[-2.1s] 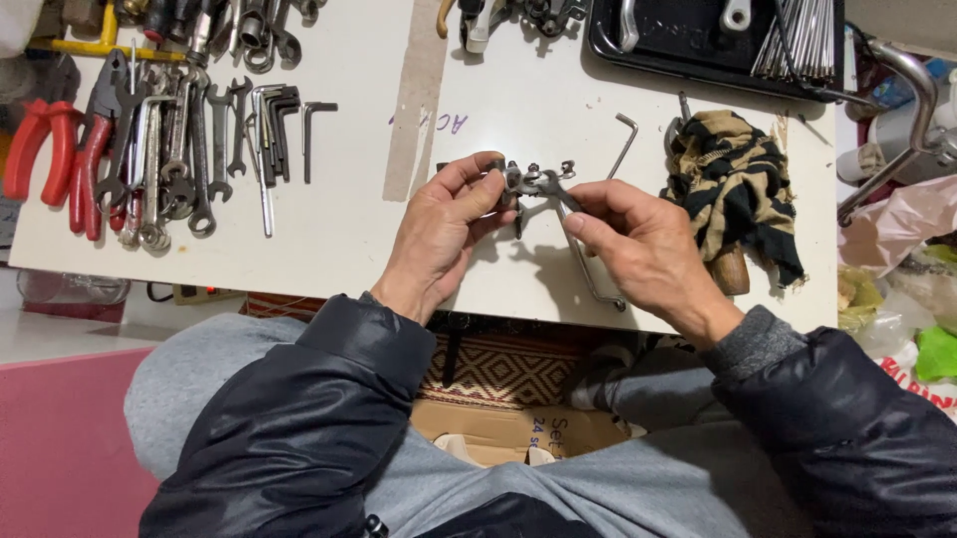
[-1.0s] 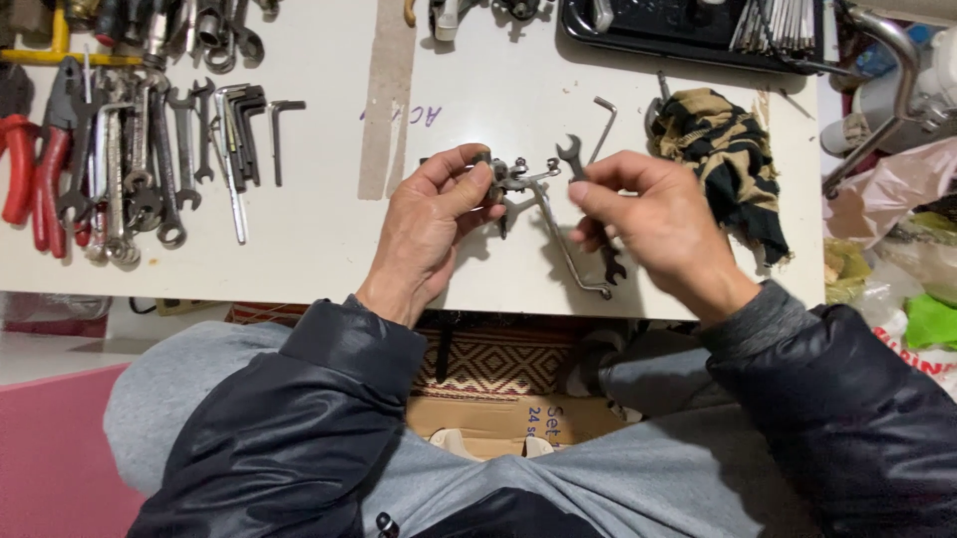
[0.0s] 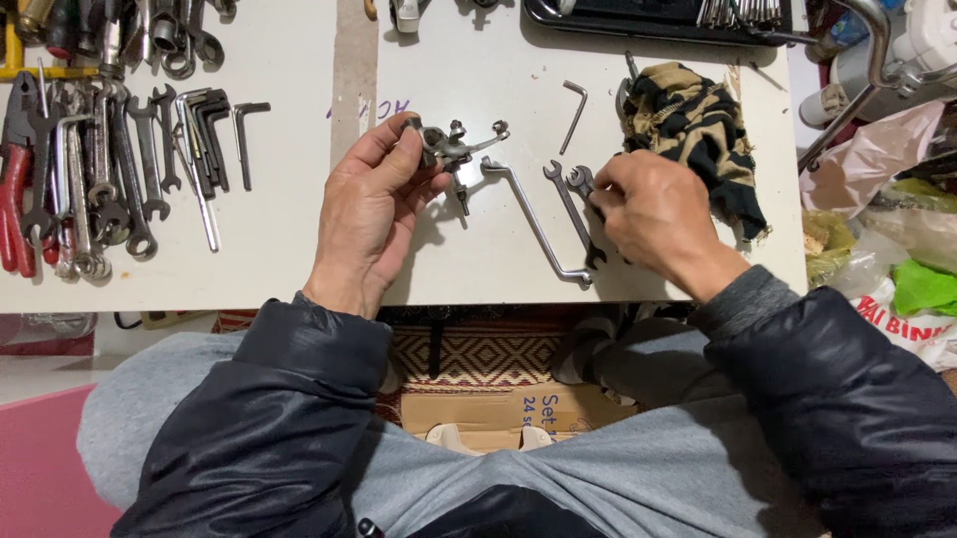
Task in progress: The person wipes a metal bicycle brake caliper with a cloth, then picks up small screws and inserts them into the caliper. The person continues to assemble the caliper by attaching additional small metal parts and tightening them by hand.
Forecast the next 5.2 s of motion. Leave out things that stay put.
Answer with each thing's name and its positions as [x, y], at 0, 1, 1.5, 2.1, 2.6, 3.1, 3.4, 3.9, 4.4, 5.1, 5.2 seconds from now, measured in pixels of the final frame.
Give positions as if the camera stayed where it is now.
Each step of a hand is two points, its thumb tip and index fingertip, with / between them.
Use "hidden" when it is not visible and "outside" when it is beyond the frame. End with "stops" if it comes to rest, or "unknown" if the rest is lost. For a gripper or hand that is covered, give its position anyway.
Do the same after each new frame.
metal bicycle brake caliper: [446, 149] [453, 148] [464, 153] [473, 165] [476, 173] [476, 176] [483, 175] [489, 185] [486, 183] [503, 148] [517, 143]
dark open-ended wrench: [600, 203] [613, 212] [613, 212] [598, 206] [601, 196] [561, 174] [517, 187] [524, 201] [512, 216] [569, 203] [573, 226]
black and tan striped cloth: [692, 131] [694, 130] [681, 128] [674, 139] stops
left hand: [410, 132]/[413, 122] [418, 130]/[417, 111] [427, 135]/[426, 115] [444, 141]/[448, 135] [451, 149]/[456, 143] [454, 153]/[458, 145] [463, 157]/[467, 149] [467, 157]/[477, 154] [477, 160]/[481, 153] [490, 159]/[489, 132] [503, 166]/[502, 134]
right hand: [601, 196]/[597, 187] [714, 139]/[714, 101] [652, 167]/[670, 111] [629, 209]/[627, 211] [606, 205]/[612, 195] [563, 183]/[539, 170] [530, 201]/[513, 181] [518, 207]/[508, 173] [507, 216]/[499, 181] [545, 162]/[528, 200] [559, 141]/[527, 182]

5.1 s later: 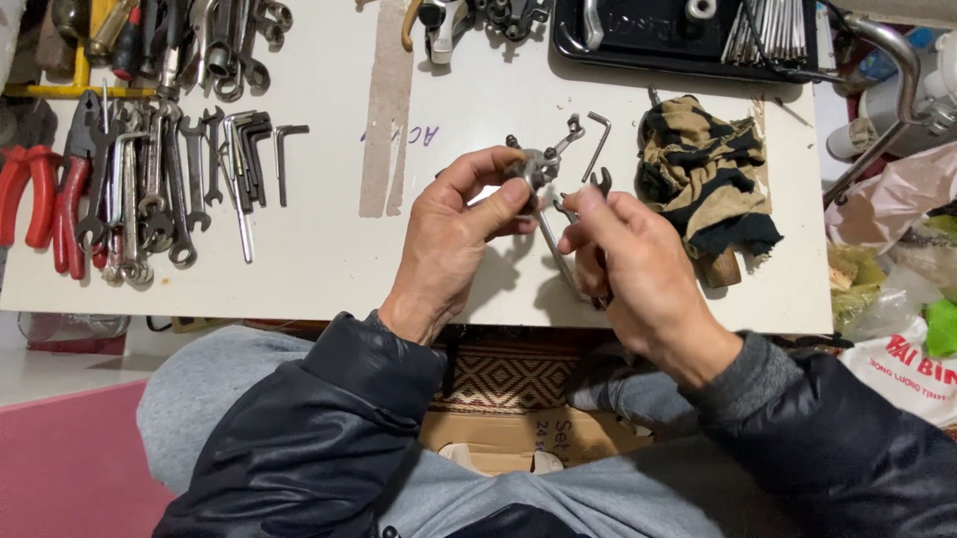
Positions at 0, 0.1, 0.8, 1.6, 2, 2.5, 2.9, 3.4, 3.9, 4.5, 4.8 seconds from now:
metal bicycle brake caliper: [538, 170] [552, 166] [586, 126] [562, 162] [548, 216] [557, 250] [586, 256] [538, 256] [529, 253] [532, 259] [534, 259]
dark open-ended wrench: [601, 224] [604, 246] [643, 162] [627, 183] [614, 213] [632, 214] [645, 216] [602, 208] [605, 228] [590, 245] [594, 249]
left hand: [526, 181]/[525, 156] [539, 187]/[537, 158] [457, 138]/[476, 158] [539, 192]/[480, 165] [529, 163]/[542, 180] [552, 239]/[565, 218] [572, 284]/[588, 245] [567, 242]/[578, 218] [542, 244]/[547, 231] [548, 253]/[551, 256] [550, 248]/[553, 250]
right hand: [579, 185]/[560, 220] [593, 166]/[559, 203] [619, 140]/[609, 147] [595, 165]/[589, 174] [575, 211]/[549, 204] [582, 228]/[564, 206] [604, 192]/[604, 206] [564, 205]/[568, 206] [586, 214]/[567, 203] [586, 241]/[567, 231] [579, 252]/[561, 223]

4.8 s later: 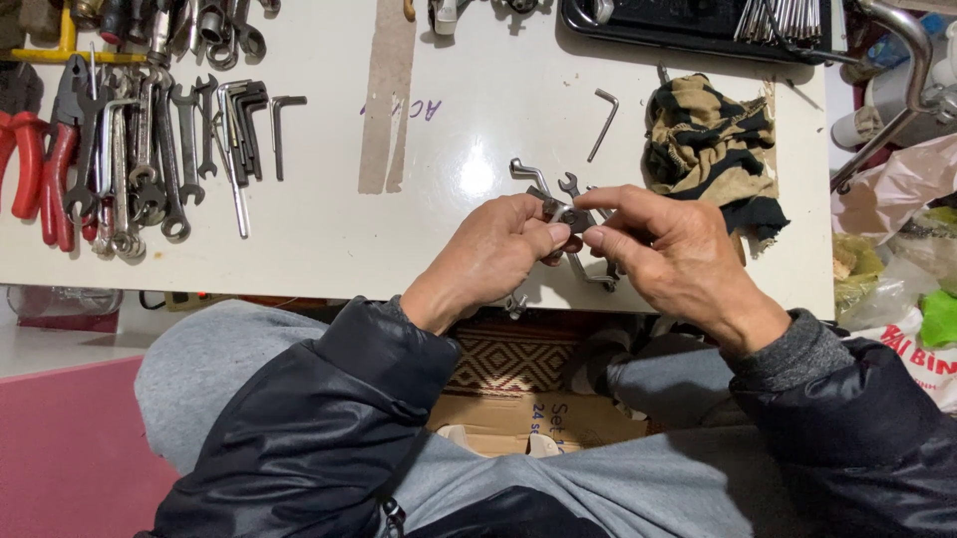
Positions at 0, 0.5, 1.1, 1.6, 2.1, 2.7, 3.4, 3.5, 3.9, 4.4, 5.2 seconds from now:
metal bicycle brake caliper: [546, 239] [543, 248] [544, 240] [535, 236] [543, 244] [552, 235] [546, 233] [538, 212] [540, 199] [591, 174] [606, 172]
dark open-ended wrench: [610, 229] [599, 235] [564, 213] [563, 233] [569, 239] [570, 235] [578, 236] [590, 230] [624, 212] [645, 229] [645, 229]
black and tan striped cloth: [713, 149] [713, 149] [713, 149] [713, 149] [713, 149] [713, 149] [713, 149] [713, 149] [713, 149] [710, 141] [671, 104]
left hand: [564, 227]/[565, 231] [557, 179]/[568, 254] [532, 189]/[566, 240] [537, 179]/[554, 246] [550, 172]/[562, 251] [541, 176]/[552, 259] [547, 171]/[550, 256] [535, 158]/[549, 240] [576, 191]/[568, 181] [631, 187]/[611, 177] [635, 212]/[630, 186]
right hand: [593, 233]/[576, 202] [582, 229]/[572, 208] [561, 225]/[572, 195] [560, 234]/[571, 219] [576, 241]/[571, 247] [569, 231]/[569, 240] [568, 233]/[572, 241] [599, 202]/[595, 213] [607, 196]/[613, 198] [720, 156]/[732, 144] [699, 79]/[687, 77]

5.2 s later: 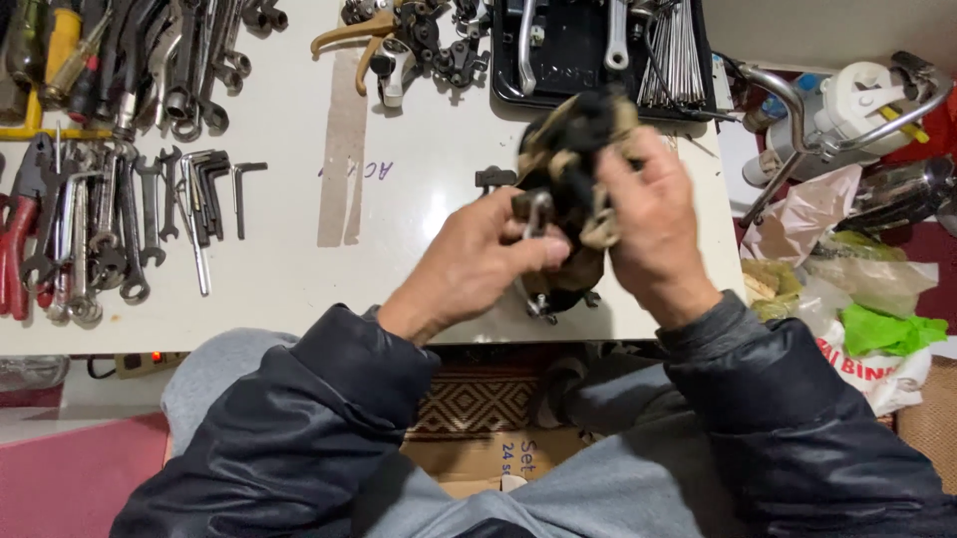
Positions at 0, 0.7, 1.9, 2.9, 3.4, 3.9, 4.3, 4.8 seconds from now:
metal bicycle brake caliper: [535, 218] [501, 229] [506, 233] [515, 252] [518, 258] [525, 259] [530, 264] [523, 281]
dark open-ended wrench: [570, 263] [570, 263] [588, 214] [569, 233] [567, 233] [567, 237] [573, 244] [584, 261]
black and tan striped cloth: [576, 164] [624, 192] [633, 209] stops
left hand: [561, 250]/[557, 228] [487, 153]/[524, 175] [480, 163]/[530, 195] [503, 176]/[535, 219] [513, 177]/[538, 229] [506, 188]/[536, 241] [513, 188]/[540, 255] [535, 224]/[531, 283]
right hand: [595, 146]/[588, 144] [618, 209]/[637, 177] [567, 216]/[559, 207] [550, 233]/[545, 221] [542, 237]/[536, 226] [544, 235]/[538, 231] [554, 238]/[548, 237] [568, 257]/[562, 258]

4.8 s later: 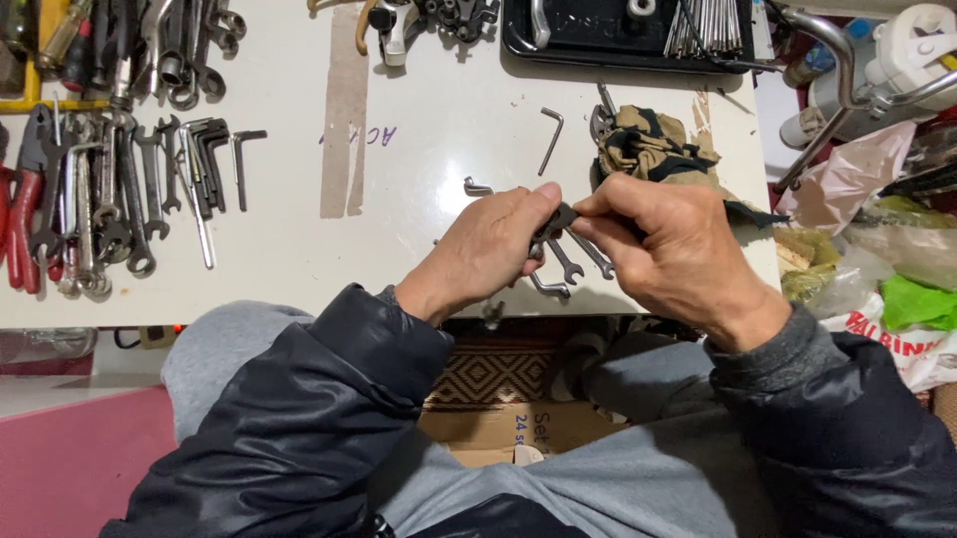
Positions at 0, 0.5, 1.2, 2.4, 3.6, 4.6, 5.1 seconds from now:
metal bicycle brake caliper: [535, 245] [537, 236] [536, 235] [534, 242] [539, 233] [544, 228] [542, 225]
dark open-ended wrench: [603, 223] [618, 219] [601, 232] [637, 216] [611, 204] stops
left hand: [549, 182]/[545, 248] [548, 175]/[555, 239] [549, 162]/[565, 232] [566, 220]/[580, 231] [555, 188]/[582, 199] [547, 168]/[588, 177] [543, 162]/[584, 172]
right hand: [585, 219]/[578, 219] [572, 240]/[566, 210] [566, 221]/[565, 198] [588, 219]/[584, 202] [594, 204]/[579, 179] [590, 202]/[576, 171] [584, 209]/[577, 173]

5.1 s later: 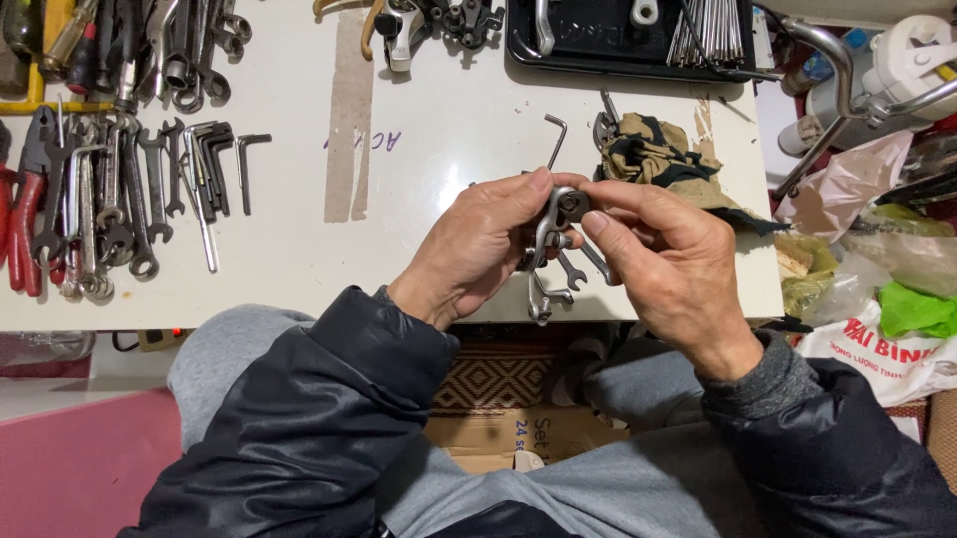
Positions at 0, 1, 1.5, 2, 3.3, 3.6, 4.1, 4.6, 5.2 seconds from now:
metal bicycle brake caliper: [546, 236] [540, 209] [538, 193] [533, 187] [528, 200] [509, 201] [530, 211] [531, 206] [538, 207]
dark open-ended wrench: [610, 220] [613, 257] [617, 253] [616, 258] [589, 264] [591, 257] [598, 235] [600, 240] [589, 244]
left hand: [547, 174]/[587, 184] [499, 137]/[534, 128] [494, 135]/[539, 128] [489, 131]/[535, 120] [481, 127]/[536, 118] [492, 130]/[540, 132] [529, 149]/[562, 184] [556, 181]/[552, 233] [530, 188]/[564, 213]
right hand: [588, 221]/[580, 185] [549, 276]/[565, 209] [574, 242]/[583, 231] [564, 238]/[571, 232] [538, 271]/[556, 219] [560, 267]/[551, 262] [591, 227]/[587, 234] [578, 227]/[584, 236] [558, 242]/[575, 248]

